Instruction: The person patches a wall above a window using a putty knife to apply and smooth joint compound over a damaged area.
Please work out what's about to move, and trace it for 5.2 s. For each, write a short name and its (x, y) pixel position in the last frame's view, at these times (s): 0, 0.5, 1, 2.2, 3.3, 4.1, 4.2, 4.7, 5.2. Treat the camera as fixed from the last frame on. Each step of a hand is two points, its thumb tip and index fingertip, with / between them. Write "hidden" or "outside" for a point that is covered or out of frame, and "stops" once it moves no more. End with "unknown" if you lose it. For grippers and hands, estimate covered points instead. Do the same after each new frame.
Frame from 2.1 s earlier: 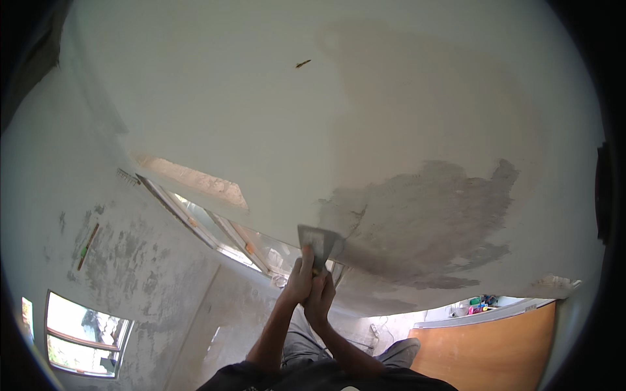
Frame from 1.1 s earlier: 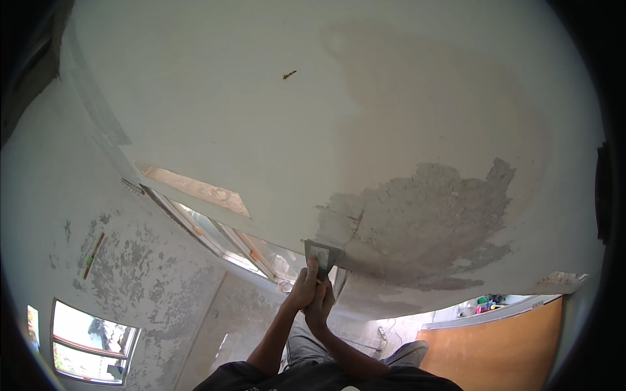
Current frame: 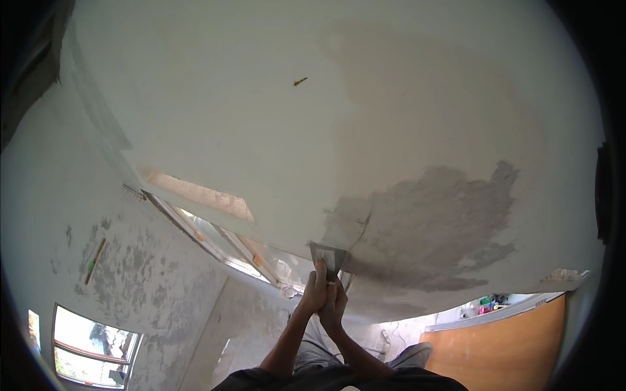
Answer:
putty knife with black and yellow handle: (326, 271) (329, 270) (328, 271) (327, 268) (331, 264) (328, 263) (329, 264) (330, 256) (331, 262)
left hand: (318, 262)/(331, 282) (318, 261)/(335, 290) (318, 263)/(334, 292) (319, 258)/(334, 288) (324, 255)/(338, 284) (319, 252)/(333, 284) stops

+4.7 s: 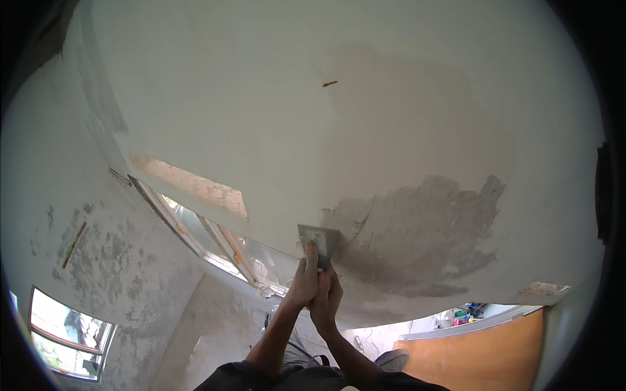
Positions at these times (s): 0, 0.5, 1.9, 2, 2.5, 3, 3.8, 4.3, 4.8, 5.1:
putty knife with black and yellow handle: (318, 255) (318, 261) (325, 248) (335, 266) (323, 262) (324, 256) (320, 269) (322, 269) (332, 283) (359, 286)
left hand: (310, 247)/(326, 278) (309, 250)/(327, 279) (308, 239)/(333, 273) (322, 251)/(345, 283) (315, 249)/(324, 273) (318, 248)/(327, 263) (314, 261)/(319, 279) (313, 260)/(315, 279) (330, 298)/(338, 301) (305, 291)/(317, 294)
right hand: (322, 276)/(317, 272) (324, 277)/(320, 275) (336, 274)/(334, 271) (340, 285)/(337, 282) (328, 283)/(314, 274) (333, 275)/(319, 274) (321, 287)/(310, 283) (322, 286)/(314, 280) (351, 300)/(349, 283) (359, 304)/(358, 298)

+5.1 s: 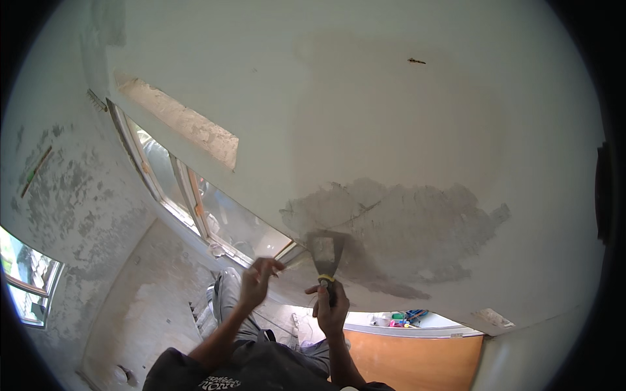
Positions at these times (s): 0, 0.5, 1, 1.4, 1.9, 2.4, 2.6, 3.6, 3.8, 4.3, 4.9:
putty knife with black and yellow handle: (326, 268) (343, 255) (351, 247) (329, 236) (340, 246) (302, 225) (310, 248) (340, 246) (337, 235) (321, 238) (331, 232)
left hand: (269, 262)/(280, 267) (236, 135)/(234, 135) (255, 134)/(244, 133) (242, 129)/(238, 128) (259, 122)/(253, 121) (245, 126)/(237, 127) (255, 122)/(247, 123) (238, 123)/(237, 122) (257, 120)/(253, 118) (236, 125)/(232, 124) (240, 124)/(243, 125)
right hand: (322, 287)/(322, 280) (344, 276)/(345, 266) (354, 267)/(350, 265) (331, 256)/(329, 259) (338, 262)/(337, 262) (302, 244)/(299, 245) (306, 260)/(301, 258) (344, 270)/(349, 245) (347, 260)/(350, 230) (327, 259)/(331, 245) (329, 253)/(333, 254)

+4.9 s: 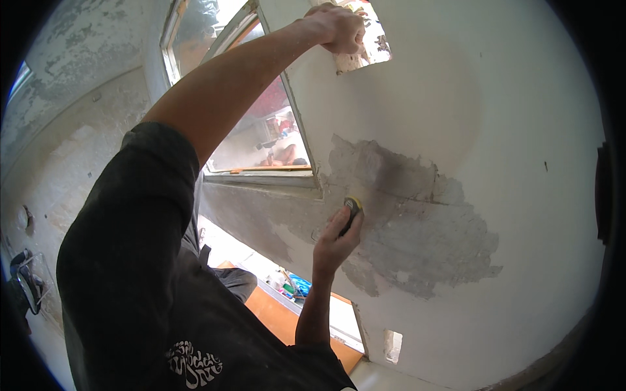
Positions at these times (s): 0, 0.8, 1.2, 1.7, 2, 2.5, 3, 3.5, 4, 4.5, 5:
putty knife with black and yellow handle: (358, 192) (349, 178) (366, 208) (361, 202) (356, 187) (347, 179) (359, 196) (360, 201) (337, 168) (348, 204) (345, 224)
left hand: (356, 41)/(352, 43) (349, 41)/(337, 43) (354, 43)/(346, 45) (349, 45)/(343, 46) (354, 45)/(352, 43) (347, 45)/(345, 45) (355, 46)/(349, 45) (355, 47)/(348, 47) (351, 40)/(347, 40) (353, 44)/(351, 42) (348, 41)/(340, 37)
right hand: (347, 209)/(342, 211) (345, 198)/(339, 205) (359, 229)/(353, 231) (355, 224)/(352, 218) (349, 205)/(343, 209) (340, 199)/(339, 196) (353, 217)/(351, 213) (353, 216)/(352, 209) (331, 192)/(340, 185) (345, 218)/(349, 210) (343, 243)/(349, 230)

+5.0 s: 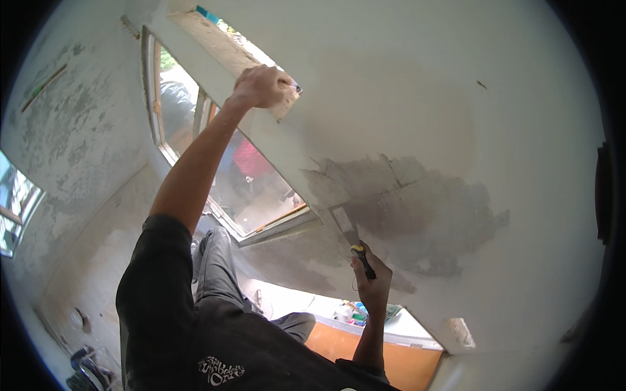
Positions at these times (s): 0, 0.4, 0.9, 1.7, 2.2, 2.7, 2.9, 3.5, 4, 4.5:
putty knife with black and yellow handle: (353, 239) (330, 234) (337, 231) (307, 199) (309, 198) (322, 208) (298, 190) (319, 233) (304, 240) (290, 223)
left hand: (287, 87)/(281, 86) (283, 90)/(276, 88) (271, 85)/(263, 86) (273, 88)/(263, 88) (276, 88)/(270, 86) (279, 87)/(268, 87) (283, 90)/(274, 90) (286, 82)/(284, 77) (290, 243)/(299, 251) (261, 228)/(265, 225)
right hand: (357, 256)/(360, 244) (332, 254)/(341, 240) (343, 253)/(350, 243) (312, 223)/(318, 212) (311, 220)/(319, 209) (321, 225)/(329, 214) (301, 212)/(308, 203) (312, 250)/(308, 248) (299, 254)/(285, 256) (277, 232)/(266, 232)

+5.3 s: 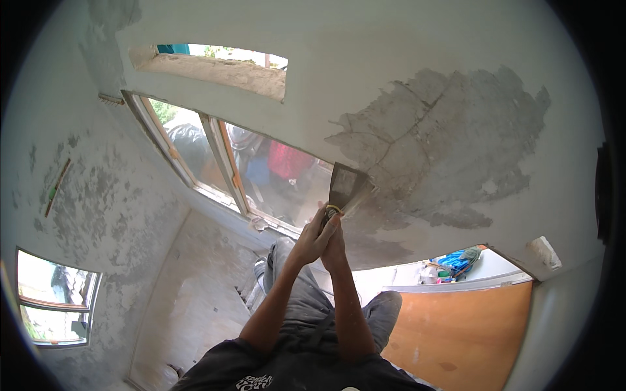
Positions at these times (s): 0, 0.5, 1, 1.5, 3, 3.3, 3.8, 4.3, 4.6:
putty knife with black and yellow handle: (339, 199) (339, 198) (336, 198) (335, 197) (325, 184) (320, 186) (316, 182) (313, 171) (317, 157)
left hand: (336, 219)/(335, 206) (327, 205)/(342, 216) (322, 203)/(337, 218) (321, 201)/(336, 215) (311, 192)/(328, 206) (308, 191)/(325, 204) (302, 189)/(319, 204) (303, 174)/(317, 189) (307, 166)/(322, 183)
right hand: (338, 214)/(320, 211) (329, 211)/(324, 214) (330, 210)/(321, 214) (329, 207)/(321, 212) (321, 197)/(316, 198) (317, 196)/(312, 197) (310, 194)/(303, 198) (308, 179)/(303, 183) (310, 171)/(305, 177)

